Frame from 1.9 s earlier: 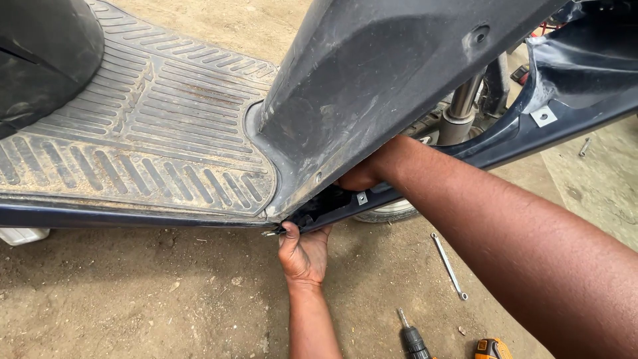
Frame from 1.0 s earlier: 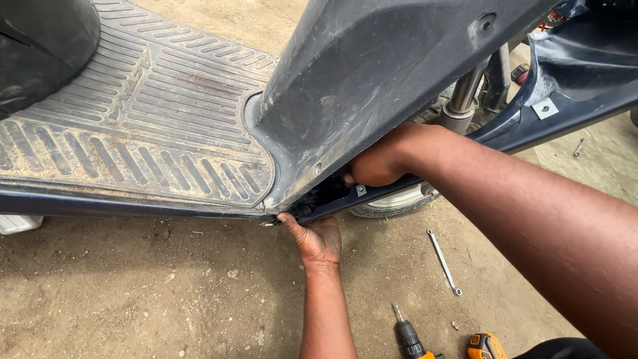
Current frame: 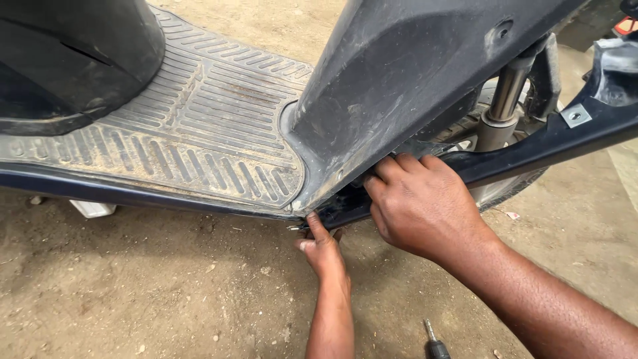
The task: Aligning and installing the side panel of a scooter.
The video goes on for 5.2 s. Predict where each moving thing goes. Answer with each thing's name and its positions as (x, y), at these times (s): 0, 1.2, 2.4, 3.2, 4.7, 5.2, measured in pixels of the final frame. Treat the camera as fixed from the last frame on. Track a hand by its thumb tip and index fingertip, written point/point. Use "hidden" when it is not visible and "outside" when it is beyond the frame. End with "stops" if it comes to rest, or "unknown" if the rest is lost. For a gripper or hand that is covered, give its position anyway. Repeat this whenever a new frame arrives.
dark blue scooter side panel: (548, 142) (557, 161) (521, 166) (505, 169) (513, 166) (511, 159)
left hand: (312, 215)/(313, 221) (356, 207)/(354, 206) (335, 187)/(333, 185) (335, 187)/(336, 185) (337, 179)/(339, 188) (332, 185)/(333, 194)
right hand: (379, 202)/(386, 191) (391, 223)/(397, 208) (474, 208)/(461, 191) (474, 212)/(459, 197) (441, 217)/(432, 209) (438, 212)/(433, 201)

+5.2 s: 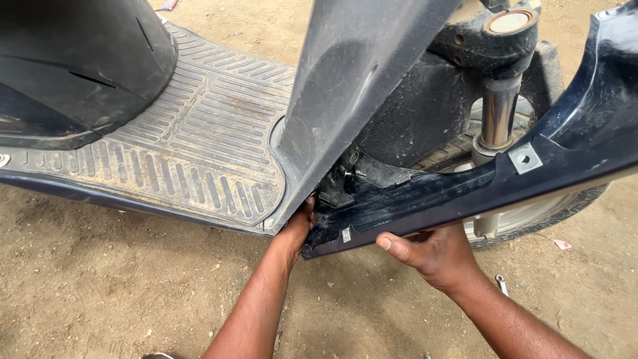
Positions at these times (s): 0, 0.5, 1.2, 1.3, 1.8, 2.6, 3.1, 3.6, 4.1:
dark blue scooter side panel: (501, 182) (513, 178) (497, 183) (498, 187) (514, 180) (504, 178) (502, 187) (498, 186) (483, 172)
left hand: (312, 196)/(315, 204) (308, 202)/(314, 207) (315, 202)/(317, 206) (312, 200)/(317, 209) (308, 210)/(313, 219) (311, 198)/(316, 209) (311, 198)/(315, 209) (309, 192)/(314, 200) (306, 196)/(312, 211)
right hand: (380, 243)/(392, 226) (383, 243)/(401, 213) (375, 244)/(393, 222) (377, 246)/(393, 231) (380, 239)/(393, 219) (376, 238)/(392, 213) (375, 240)/(386, 220) (376, 240)/(385, 227) (363, 234)/(382, 209)

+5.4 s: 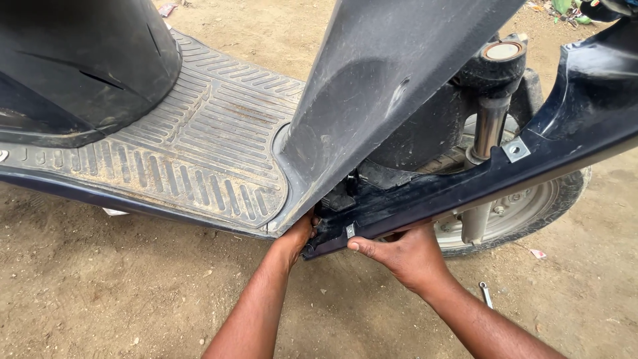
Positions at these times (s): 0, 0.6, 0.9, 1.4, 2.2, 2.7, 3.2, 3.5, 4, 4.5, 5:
dark blue scooter side panel: (496, 176) (484, 178) (483, 177) (494, 181) (506, 183) (507, 184) (504, 180) (501, 178) (503, 183) (507, 186) (511, 189)
left hand: (309, 201)/(318, 213) (306, 196)/(314, 213) (309, 197)/(316, 212) (310, 209)/(316, 213) (310, 208)/(308, 200) (310, 205)/(318, 209) (313, 202)/(312, 197) (314, 200)/(319, 204) (314, 199)/(321, 202) (312, 203)/(317, 213) (311, 218)/(310, 203)
right hand: (350, 246)/(365, 231) (347, 246)/(369, 217) (347, 245)/(367, 218) (352, 245)/(365, 224) (347, 247)/(359, 228) (350, 245)/(360, 233) (348, 245)/(359, 236) (348, 243)/(357, 234) (345, 239)/(355, 227) (348, 239)/(355, 230) (348, 241)/(356, 235)

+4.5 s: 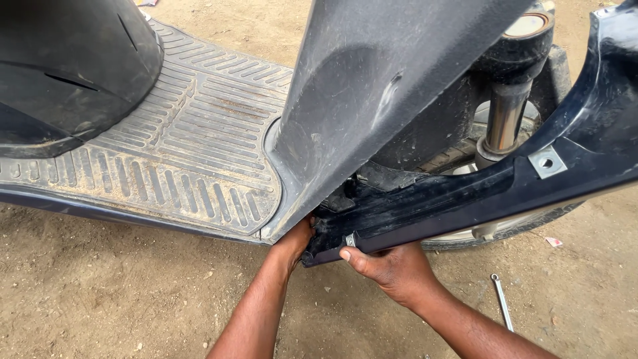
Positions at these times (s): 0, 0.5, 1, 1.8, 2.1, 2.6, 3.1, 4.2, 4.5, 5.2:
dark blue scooter side panel: (520, 186) (525, 189) (518, 182) (516, 189) (510, 184) (519, 181) (527, 178) (487, 173) (492, 179) (482, 196)
left hand: (309, 206)/(314, 217) (309, 222)/(307, 205) (304, 203)/(314, 212) (306, 207)/(312, 218) (307, 209)/(315, 214) (305, 208)/(314, 215) (307, 200)/(307, 191) (303, 209)/(308, 208) (302, 213)/(305, 207) (327, 194)/(316, 170)
right hand: (344, 254)/(353, 241) (344, 255)/(355, 246) (342, 252)/(351, 240) (338, 255)/(351, 239) (339, 253)/(350, 236) (342, 254)/(353, 239) (338, 249)/(350, 237) (334, 242)/(346, 221) (334, 242)/(349, 223) (340, 241)/(353, 221)

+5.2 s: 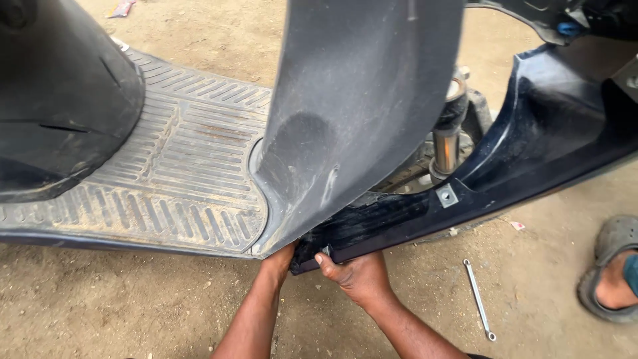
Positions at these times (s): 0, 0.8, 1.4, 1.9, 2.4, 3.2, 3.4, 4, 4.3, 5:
left hand: (309, 213)/(298, 191) (297, 228)/(296, 216) (292, 223)/(297, 221) (294, 223)/(298, 219) (296, 219)/(302, 222) (300, 211)/(305, 215) (302, 210)/(305, 216) (299, 209)/(302, 213) (297, 214)/(302, 214) (298, 210)/(295, 206)

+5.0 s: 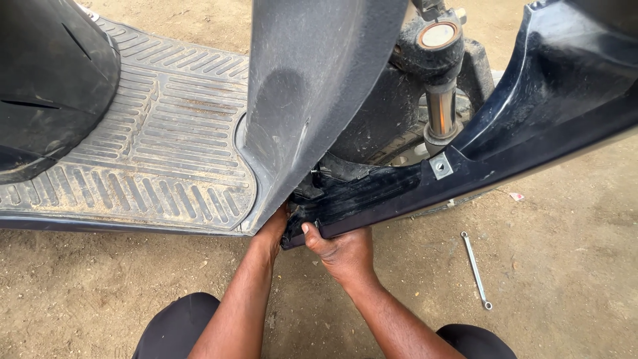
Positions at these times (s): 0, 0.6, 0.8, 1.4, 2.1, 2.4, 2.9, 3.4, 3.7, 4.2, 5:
dark blue scooter side panel: (433, 184) (435, 186) (440, 190) (434, 196) (442, 184) (463, 192) (449, 177) (449, 177) (449, 177) (449, 177) (443, 162)
left hand: (283, 190)/(281, 186) (279, 190)/(282, 183) (277, 189)/(280, 183) (282, 193)/(286, 187) (289, 221)/(287, 208) (282, 268)/(255, 230) (290, 347)/(279, 304) (216, 337)/(212, 330) outside outside (218, 284)/(223, 281)
right hand: (304, 229)/(314, 219) (304, 230)/(314, 218) (303, 230)/(315, 218) (302, 231)/(314, 218) (301, 233)/(316, 219) (305, 239)/(322, 229) (275, 308)/(291, 266) (238, 270)/(228, 237) (246, 272)/(234, 242) (242, 306)/(222, 275) (262, 251)/(263, 238)

